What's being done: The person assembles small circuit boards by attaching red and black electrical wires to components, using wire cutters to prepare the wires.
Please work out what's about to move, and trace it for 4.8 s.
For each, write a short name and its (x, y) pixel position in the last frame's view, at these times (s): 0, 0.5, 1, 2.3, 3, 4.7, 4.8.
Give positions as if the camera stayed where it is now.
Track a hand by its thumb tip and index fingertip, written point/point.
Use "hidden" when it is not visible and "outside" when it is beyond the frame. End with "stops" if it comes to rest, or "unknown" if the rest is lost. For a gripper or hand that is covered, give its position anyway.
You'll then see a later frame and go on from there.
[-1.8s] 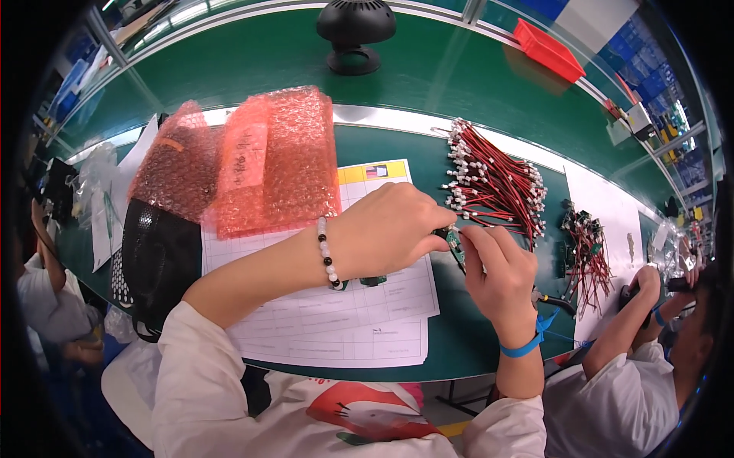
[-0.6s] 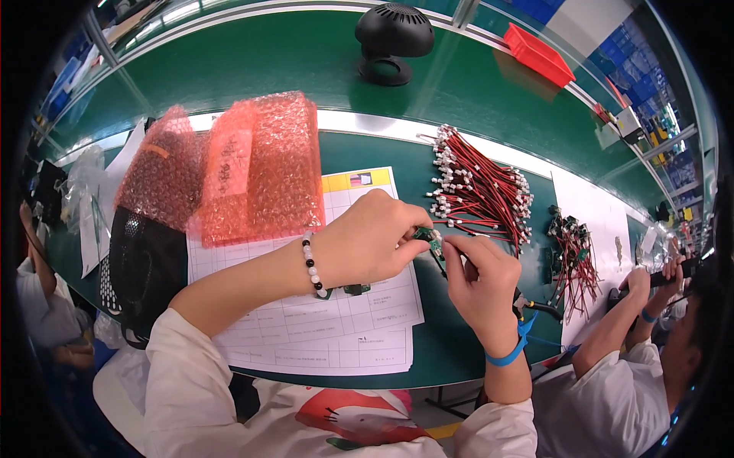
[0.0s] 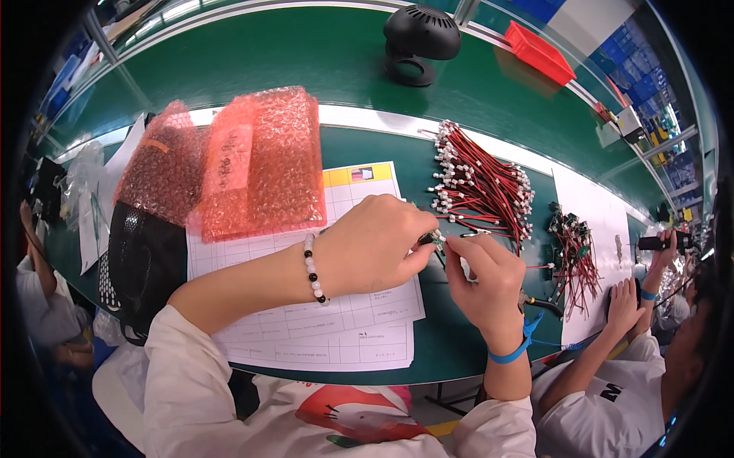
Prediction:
black plastic fan housing: (420, 40) (420, 40) (420, 40) (420, 40) (420, 40) (537, 128) (540, 143)
small green circuit board: (430, 238) (436, 258) (444, 257) (441, 256) (437, 213) hidden (386, 263)
red and black wire with white plugs: (532, 267) (533, 278) (534, 288) (530, 262) (480, 261) stops
left hand: (424, 249)/(429, 230) (420, 276)/(424, 258) (431, 277)/(441, 256) (434, 270)/(444, 251) (430, 226)/(441, 212) (480, 188)/(426, 93) (440, 205)/(419, 87)
right hand: (451, 250)/(452, 239) (449, 279)/(448, 267) (452, 274)/(454, 267) (453, 272)/(455, 256) (514, 218)/(515, 203) (590, 194)/(620, 95) (605, 206)/(636, 106)

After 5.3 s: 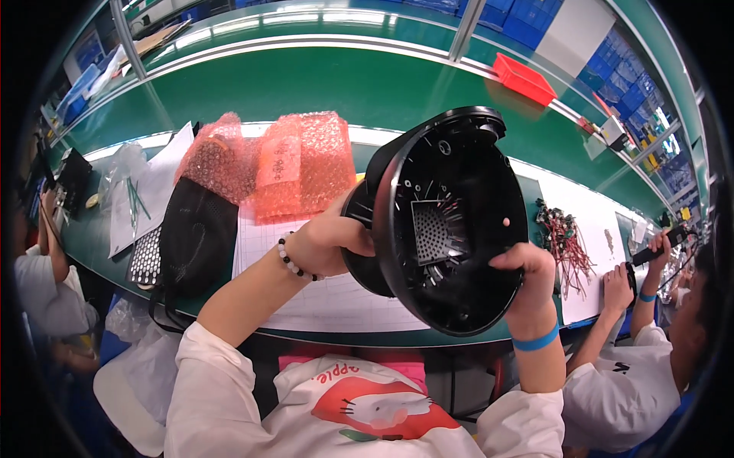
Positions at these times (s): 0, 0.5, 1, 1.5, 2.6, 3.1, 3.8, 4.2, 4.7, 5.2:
black plastic fan housing: (442, 223) (409, 227) (427, 275) (427, 299) (615, 236) (594, 233) (613, 252) stops
small green circuit board: (406, 242) (406, 242) (406, 242) (406, 242) (406, 242) (406, 242) (406, 242) (406, 242) (438, 229) (437, 232)
red and black wire with white plugs: (481, 241) (481, 241) (481, 241) (481, 241) (481, 241) (481, 241) (466, 236) (482, 209) (463, 230) (517, 239)
left hand: (357, 247)/(406, 183) (372, 313)/(387, 275) (387, 357)/(385, 356) (357, 364)/(344, 309) (371, 302)/(357, 220) outside/(581, 443) (366, 440)/outside (401, 246)/(409, 231) (435, 240)/(432, 229) (434, 242)/(436, 232)
right hand: (508, 261)/(485, 214) (557, 288)/(483, 214) (505, 354)/(471, 256) (507, 312)/(455, 275) (624, 242)/(614, 237) (574, 243)/(587, 223) (449, 236)/(450, 232) (478, 211)/(479, 213) (459, 230)/(459, 229) (455, 244)/(454, 230)

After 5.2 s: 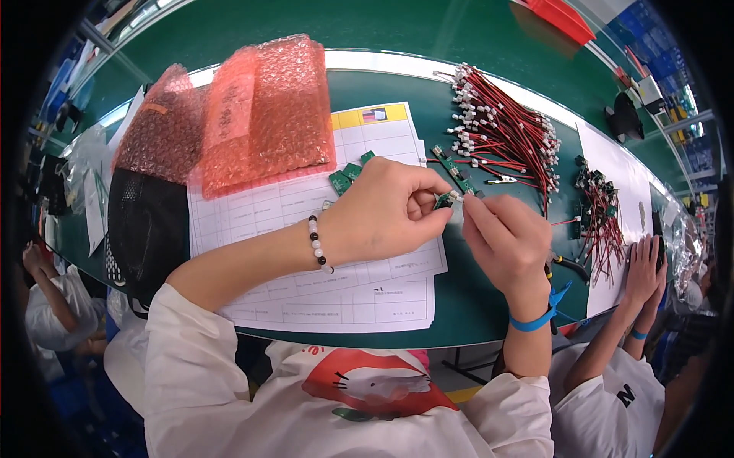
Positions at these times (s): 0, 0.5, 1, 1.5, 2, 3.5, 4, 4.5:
small green circuit board: (446, 200) (435, 216) (440, 215) (455, 193) (462, 201) hidden hidden hidden
red and black wire with white plugs: (557, 223) (542, 230) (534, 228) (481, 206) (478, 209) hidden hidden hidden
left hand: (440, 216)/(444, 200) (431, 229)/(430, 215) (437, 228)/(432, 217) (441, 212)/(453, 190) (446, 220)/(458, 193) (441, 196)/(458, 138) (375, 160)/(376, 148) (366, 169)/(361, 157)
right hand: (471, 217)/(472, 200) (456, 232)/(454, 221) (456, 228)/(458, 219) (476, 211)/(480, 207) (477, 209)/(476, 219) (627, 217)/(633, 209) (455, 172)/(462, 156) (511, 185)/(510, 175)

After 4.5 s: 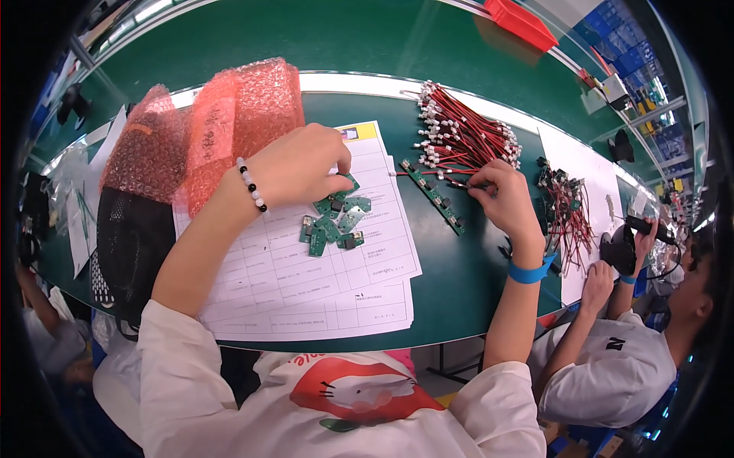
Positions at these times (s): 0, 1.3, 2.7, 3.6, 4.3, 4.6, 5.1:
metal alligator clip: (459, 184) (347, 108) (337, 115) stops
red and black wire with white plugs: hidden (470, 171) (458, 180) (438, 192) (423, 195) (434, 194) (414, 188)
left hand: (341, 186)/(337, 174) (348, 106)/(339, 105) (455, 178)/(446, 172) (352, 174)/(354, 171) (353, 179)/(353, 176) (359, 171)/(360, 169) (524, 414)/(597, 409)
right hand: (476, 192)/(475, 182) (497, 172)/(503, 167) (463, 183)/(461, 176) (432, 195)/(434, 189) (423, 200)/(425, 197) (432, 199)/(433, 195) (417, 191)/(419, 190)

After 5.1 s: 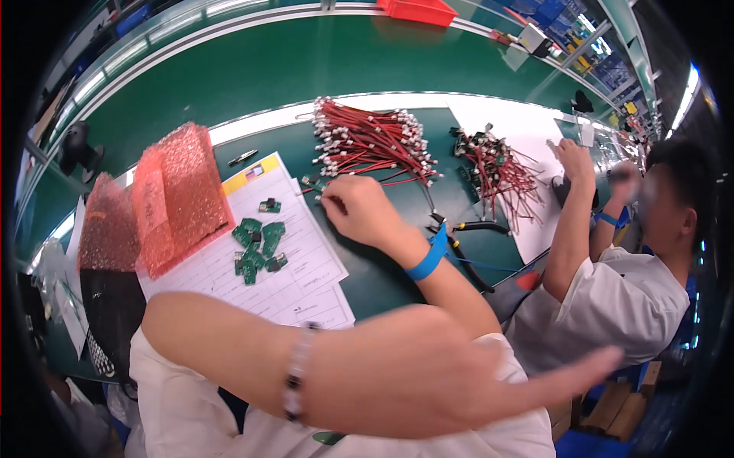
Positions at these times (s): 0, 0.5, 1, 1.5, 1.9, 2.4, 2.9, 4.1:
small green circuit board: (270, 206) (270, 206) (270, 206) (306, 193) (300, 197) (304, 191) (315, 190) (312, 195)
red and black wire with white plugs: (323, 198) (335, 181) (330, 184) (321, 197) (320, 200) (331, 198) (336, 195) (376, 265)
left hand: (459, 385)/(557, 363) (359, 282)/(365, 269) (270, 202)/(271, 189) (310, 204)/(312, 187) (304, 208)/(318, 183) (311, 204)/(317, 179) (316, 203)/(324, 180) (316, 205)/(322, 188)
right hand: (327, 199)/(328, 198) (342, 181)/(342, 180) (333, 187)/(330, 185) (323, 203)/(322, 199) (324, 203)/(324, 201) (328, 199)/(331, 203) (333, 197)/(337, 202) (333, 200)/(338, 207)

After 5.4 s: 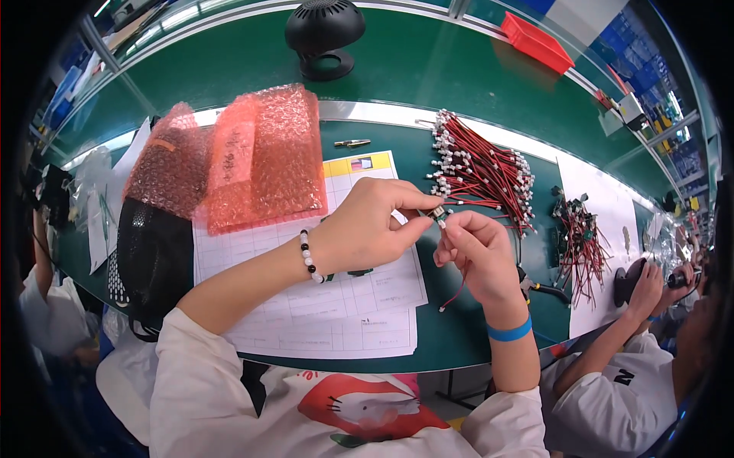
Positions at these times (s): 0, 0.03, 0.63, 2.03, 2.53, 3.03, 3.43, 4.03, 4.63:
small green circuit board: (437, 213) (438, 213) (447, 229) (395, 213) (396, 194) (578, 199) (667, 210) hidden hidden
red and black wire with white plugs: (461, 281) (461, 280) (460, 237) (403, 228) (408, 236) (481, 217) (648, 240) hidden hidden
left hand: (422, 224)/(440, 201) (422, 224)/(440, 201) (426, 240)/(452, 213) (397, 226)/(402, 212) (390, 199)/(389, 188) (385, 174)/(381, 156) (377, 224)/(378, 190) (380, 225)/(380, 193) (375, 231)/(376, 195)
right hand: (451, 224)/(441, 227) (451, 223)/(441, 226) (461, 240)/(463, 238) (409, 249)/(404, 237) (414, 262)/(408, 259) (487, 223)/(473, 231) (631, 261)/(625, 246) (653, 288)/(649, 279) (586, 265)/(603, 252)

